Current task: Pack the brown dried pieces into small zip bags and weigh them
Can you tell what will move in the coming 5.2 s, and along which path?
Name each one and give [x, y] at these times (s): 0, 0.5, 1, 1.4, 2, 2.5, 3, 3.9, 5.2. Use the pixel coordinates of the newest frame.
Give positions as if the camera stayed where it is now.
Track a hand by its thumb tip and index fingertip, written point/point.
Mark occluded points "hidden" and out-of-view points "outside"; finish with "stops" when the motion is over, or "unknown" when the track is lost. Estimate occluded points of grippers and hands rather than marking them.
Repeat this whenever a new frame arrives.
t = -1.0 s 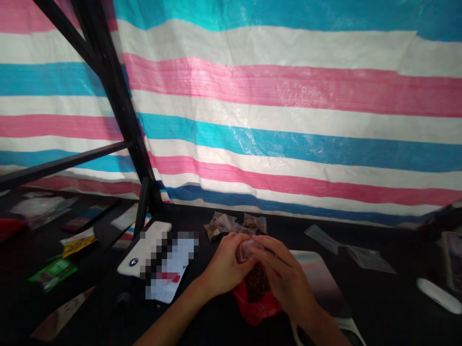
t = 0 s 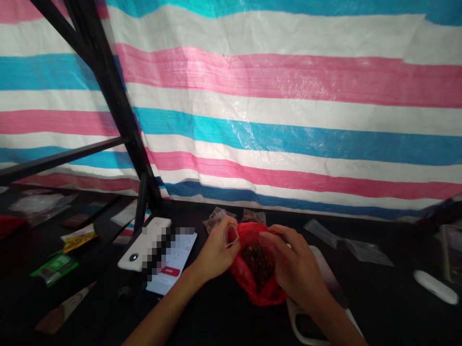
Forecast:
red plastic bag of brown dried pieces: [257, 265] [250, 265] [251, 262] [255, 266] [255, 275] [255, 275] [255, 275] [260, 262] [257, 266]
small clear zip bag with brown pieces: [231, 236] [231, 238] [228, 232] [231, 234] [240, 244] [239, 250] [228, 233] [228, 241] [230, 247]
small clear plastic scoop cup: [266, 240] [259, 254] [256, 255] [256, 255] [254, 242] [251, 247] [262, 245] [261, 260] [254, 243]
left hand: [237, 241]/[239, 234] [234, 247]/[237, 237] [239, 240]/[237, 231] [240, 242]/[238, 232] [245, 248]/[250, 242] [248, 250]/[252, 244] [233, 229]/[232, 228] [235, 247]/[235, 242] [240, 241]/[238, 240]
right hand: [279, 248]/[260, 235] [270, 261]/[253, 249] [264, 267]/[249, 256] [261, 264]/[246, 248] [258, 250]/[249, 235] [257, 251]/[249, 235] [262, 249]/[255, 240] [265, 265]/[257, 257] [261, 251]/[252, 241]

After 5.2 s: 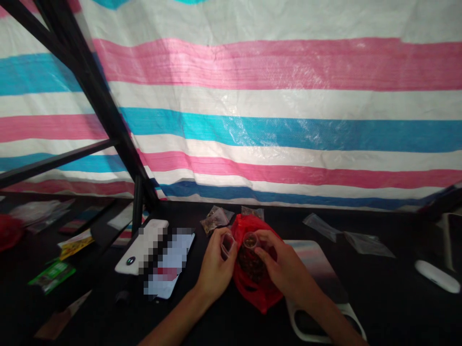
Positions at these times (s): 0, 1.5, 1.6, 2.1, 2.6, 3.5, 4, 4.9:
red plastic bag of brown dried pieces: [254, 264] [255, 251] [253, 249] [258, 263] [251, 255] [253, 263] [258, 270] [255, 263]
small clear zip bag with brown pieces: [227, 246] [228, 268] [225, 265] [229, 266] [216, 255] [218, 256] [234, 258] [225, 267]
small clear plastic scoop cup: [251, 241] [259, 246] [259, 248] [258, 249] [258, 255] [248, 259] [243, 253] [257, 257]
left hand: [236, 240]/[235, 238] [243, 263]/[236, 254] [237, 249]/[230, 246] [241, 273]/[231, 253] [232, 249]/[222, 238] [236, 248]/[227, 244] [241, 259]/[246, 251] [237, 266]/[232, 253]
right hand: [258, 249]/[249, 239] [264, 251]/[257, 245] [264, 253]/[257, 245] [267, 255]/[251, 246] [263, 261]/[253, 250] [257, 264]/[245, 255] [249, 259]/[236, 247] [264, 263]/[250, 254]

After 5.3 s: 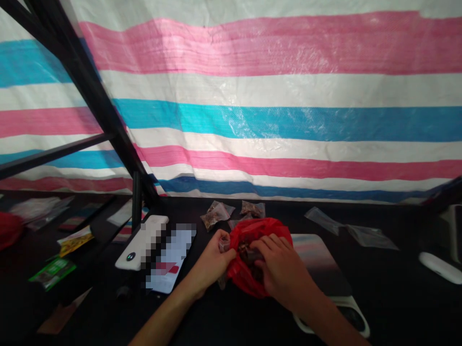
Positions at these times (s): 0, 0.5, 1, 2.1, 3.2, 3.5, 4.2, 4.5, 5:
red plastic bag of brown dried pieces: [255, 256] [258, 254] [247, 264] stops
small clear zip bag with brown pieces: [223, 258] [223, 255] [232, 249] [231, 249] [266, 230] [263, 245] [258, 248] [248, 248] [263, 255]
small clear plastic scoop cup: [251, 253] [251, 253] [250, 242] [242, 251] hidden hidden hidden hidden hidden
left hand: [236, 253]/[231, 244] [238, 250]/[233, 241] [244, 247]/[239, 236] [236, 248]/[234, 231] [235, 243]/[225, 220] [233, 252]/[230, 226] [239, 246]/[237, 234] [235, 239]/[242, 235] [241, 250]/[245, 244]
right hand: [260, 262]/[249, 254] [262, 268]/[246, 257] [255, 248]/[244, 236] [240, 264]/[235, 262] [267, 230]/[262, 224] [258, 245]/[253, 226] [259, 234]/[254, 226] [254, 238]/[249, 230] [272, 232]/[266, 234]

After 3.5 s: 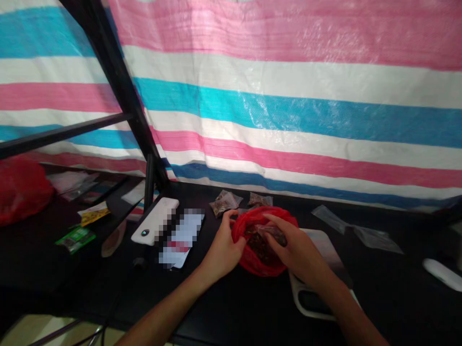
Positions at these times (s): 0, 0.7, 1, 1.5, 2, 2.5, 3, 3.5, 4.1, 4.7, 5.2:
small clear zip bag with brown pieces: [271, 235] [267, 236] [258, 235] [274, 243] [314, 256] [314, 256] [310, 250] [270, 244] [261, 239] [284, 236] [313, 251]
left hand: [241, 238]/[239, 214] [249, 233]/[247, 222] [246, 227]/[252, 223] [251, 237]/[256, 231] [223, 230]/[241, 225] [227, 218]/[236, 219] [218, 212]/[228, 217] [221, 216]/[231, 223] [223, 216]/[232, 225] stops
right hand: [266, 234]/[262, 216] [269, 224]/[264, 216] [265, 227]/[259, 219] [285, 222]/[278, 224] [307, 228]/[299, 220] [317, 250]/[310, 234] [309, 260]/[307, 241] [271, 249]/[264, 233] [258, 242]/[249, 222] [277, 236]/[268, 222] [319, 228]/[311, 211]

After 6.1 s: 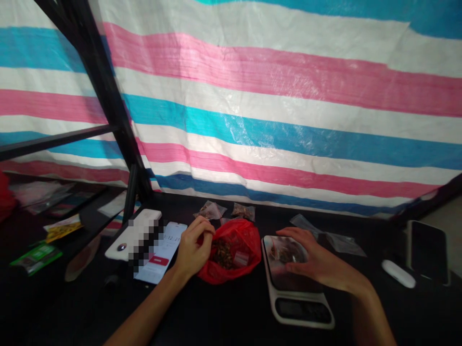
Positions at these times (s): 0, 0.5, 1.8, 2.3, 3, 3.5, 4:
small clear zip bag with brown pieces: [283, 254] [280, 242] [220, 240] [218, 233] [234, 254] stops
left hand: [209, 228]/[215, 238] [221, 242]/[230, 240] [233, 240]/[232, 239] [222, 230]/[226, 224] [238, 242]/[246, 250] [237, 242]/[242, 256] [239, 246]/[244, 248]
right hand: [286, 266]/[277, 235] [280, 240]/[276, 236] [240, 257]/[231, 245] [238, 264]/[234, 256] [242, 246]/[242, 252] [244, 244]/[246, 254] [245, 245]/[246, 254]

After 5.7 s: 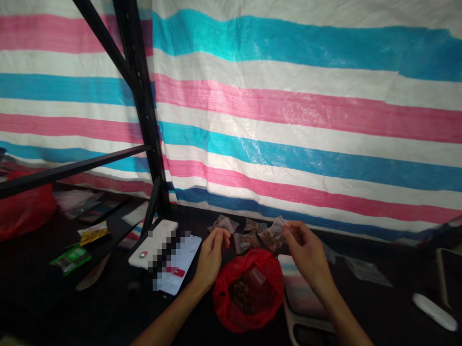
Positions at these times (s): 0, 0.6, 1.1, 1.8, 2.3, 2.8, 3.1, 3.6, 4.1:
red plastic bag of brown dried pieces: [248, 290] [248, 290] [248, 290] [248, 290] [251, 292] [250, 287] [249, 272] [247, 280] [250, 286]
small clear plastic scoop cup: [257, 278] [257, 278] [257, 278] [261, 276] [263, 267] [260, 268] [262, 266] [263, 257] [248, 281]
small empty clear zip bag: [328, 254] [312, 240] [283, 235] [223, 243] [229, 257] [226, 313] [207, 282] [188, 301] [223, 280]
left hand: [224, 228]/[231, 239] [228, 235]/[233, 246] [244, 249]/[243, 245] [222, 228]/[229, 245] [239, 273]/[233, 274] [235, 311]/[228, 311] [225, 281]/[219, 268] [205, 299]/[195, 284] [241, 281]/[235, 267]
right hand: [283, 225]/[281, 229] [306, 229]/[300, 226] [285, 236]/[282, 231] [257, 273]/[254, 270] [257, 265]/[259, 262] [265, 272]/[250, 266] [269, 274]/[254, 257] [261, 267]/[257, 252] [250, 288]/[242, 275]

